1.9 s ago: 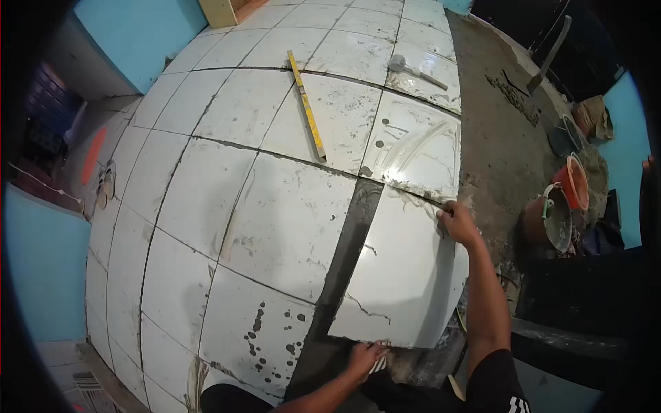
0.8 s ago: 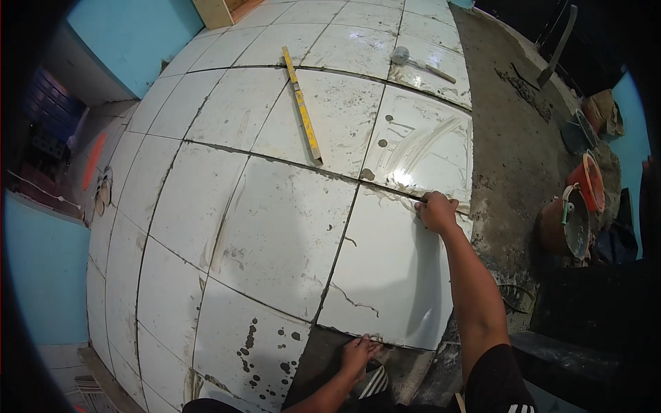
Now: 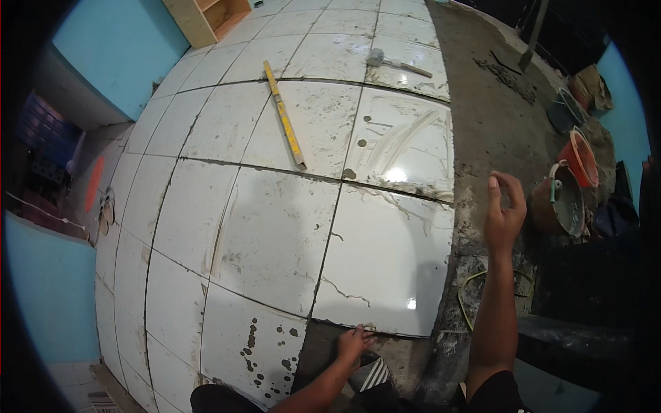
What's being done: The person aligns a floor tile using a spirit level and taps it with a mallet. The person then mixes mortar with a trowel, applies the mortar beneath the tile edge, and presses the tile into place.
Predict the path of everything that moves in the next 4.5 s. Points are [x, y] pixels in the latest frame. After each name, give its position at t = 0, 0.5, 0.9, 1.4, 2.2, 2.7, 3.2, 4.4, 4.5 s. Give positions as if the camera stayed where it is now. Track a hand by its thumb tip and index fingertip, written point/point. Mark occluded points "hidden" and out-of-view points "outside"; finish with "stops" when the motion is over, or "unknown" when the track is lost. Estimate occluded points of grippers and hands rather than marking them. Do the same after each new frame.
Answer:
yellow spirit level: [283, 112] [283, 112] [283, 112] [283, 112] [283, 112] [284, 107] [296, 168] [328, 238] [328, 238]
left hand: [360, 325]/[366, 329] [331, 326]/[324, 323] [322, 320]/[320, 298] [322, 319]/[319, 300] [296, 305]/[273, 283] [307, 315]/[281, 288] [304, 314]/[279, 284] [298, 311]/[271, 280] [298, 311]/[271, 280]
right hand: [491, 180]/[492, 177] [439, 266]/[447, 256] [436, 264]/[443, 255] [437, 264]/[445, 255] [391, 217]/[399, 204] [302, 163]/[311, 158] [365, 226]/[366, 217] [467, 260]/[473, 251] [464, 258]/[470, 248]

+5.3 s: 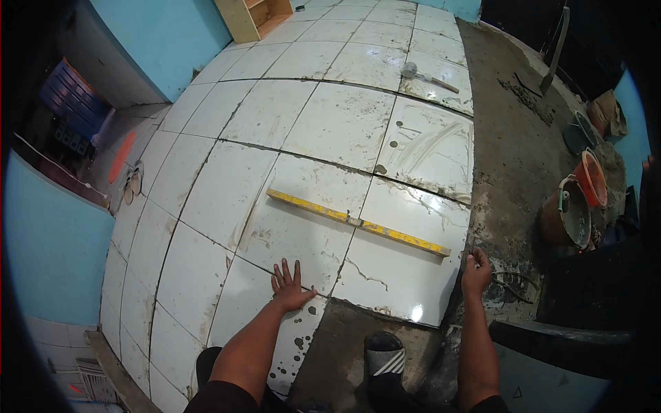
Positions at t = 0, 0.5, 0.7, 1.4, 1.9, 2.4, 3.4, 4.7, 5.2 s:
left hand: [316, 294]/[294, 261] [316, 293]/[294, 261] [316, 293]/[295, 261] [319, 294]/[297, 263] [319, 295]/[297, 264] [321, 295]/[293, 262] [340, 306]/[340, 290] [354, 277]/[354, 259] [362, 269]/[363, 253]
right hand: [470, 256]/[477, 248] [472, 258]/[479, 251] [471, 261]/[478, 253] [470, 258]/[476, 253] [467, 247]/[472, 245] [462, 239]/[466, 238] [397, 195]/[399, 185] [398, 195]/[400, 180] [430, 123]/[435, 115]

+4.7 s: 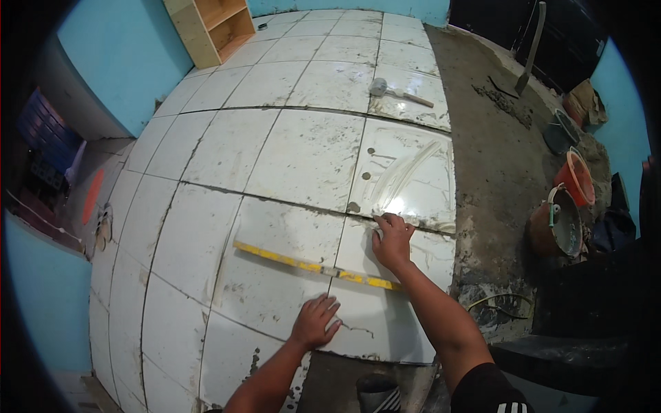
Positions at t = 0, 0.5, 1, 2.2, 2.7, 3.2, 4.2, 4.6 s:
mallet with grey head: [396, 93] [396, 93] [396, 93] [381, 211] [381, 238] [375, 236] [380, 233] [454, 250]
left hand: [339, 324]/[336, 306] [346, 315]/[345, 298] [348, 318]/[347, 308] [347, 312]/[345, 295] [346, 312]/[341, 294] [339, 353]/[333, 328] stops
right hand: [377, 233]/[378, 216] [407, 146]/[412, 137] [396, 120]/[408, 108] [404, 241]/[405, 228] [402, 257]/[403, 248] [395, 255]/[396, 247] [396, 252]/[398, 244] [456, 275]/[458, 266]

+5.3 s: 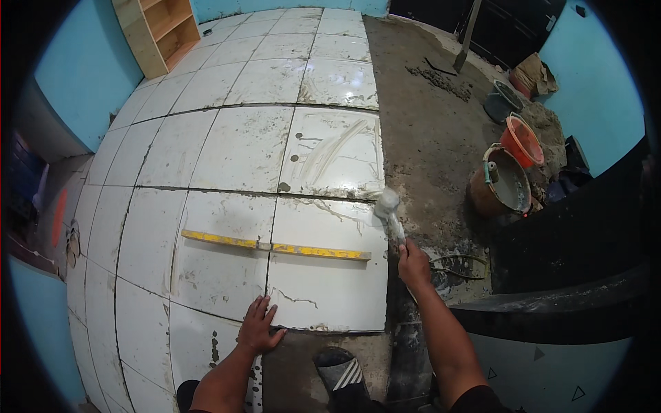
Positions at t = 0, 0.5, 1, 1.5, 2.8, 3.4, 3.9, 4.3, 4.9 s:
mallet with grey head: [395, 222] [381, 218] [350, 209] [314, 207] [405, 236] [409, 243] [409, 299] [402, 323] [408, 309]
right hand: [402, 246]/[403, 238] [393, 243]/[396, 236] [367, 228]/[367, 224] [333, 224]/[336, 225] [407, 251]/[401, 253] [409, 260]/[402, 263] [409, 317]/[400, 320] [403, 342]/[395, 343] [411, 328]/[402, 331]

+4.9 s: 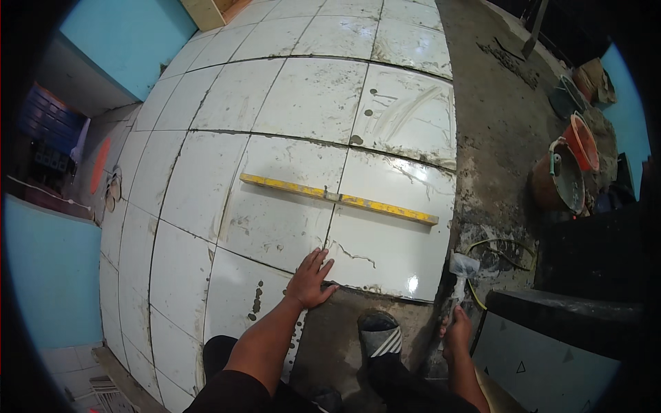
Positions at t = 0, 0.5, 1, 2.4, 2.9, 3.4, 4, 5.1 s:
mallet with grey head: [460, 286] [466, 242] [467, 229] [401, 165] [459, 205] [290, 251] [256, 248] [256, 248]
right hand: [459, 306]/[450, 307] [468, 262]/[460, 262] [469, 244]/[461, 245] [418, 189]/[420, 182] [459, 241]/[465, 227] [319, 258]/[306, 247] [507, 155]/[514, 148] [566, 188]/[566, 187]

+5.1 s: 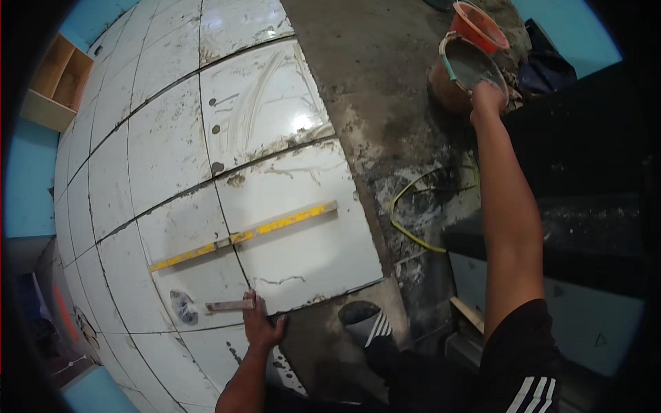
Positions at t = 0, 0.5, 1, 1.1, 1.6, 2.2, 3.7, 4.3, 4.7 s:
pointed metal trowel: [478, 89] [513, 128] [519, 116] [508, 106] [464, 195] [520, 159] [479, 29] outside outside
left hand: [292, 314]/[268, 291] [282, 317]/[256, 300] [266, 327]/[254, 325] [259, 326]/[251, 328] [318, 356]/[308, 341] outside outside outside outside
right hand: [502, 80]/[502, 78] [505, 151]/[503, 138] [506, 153]/[513, 138] [498, 153]/[508, 140] [463, 239]/[454, 241] [504, 201]/[497, 212] [502, 32]/[504, 47] outside outside

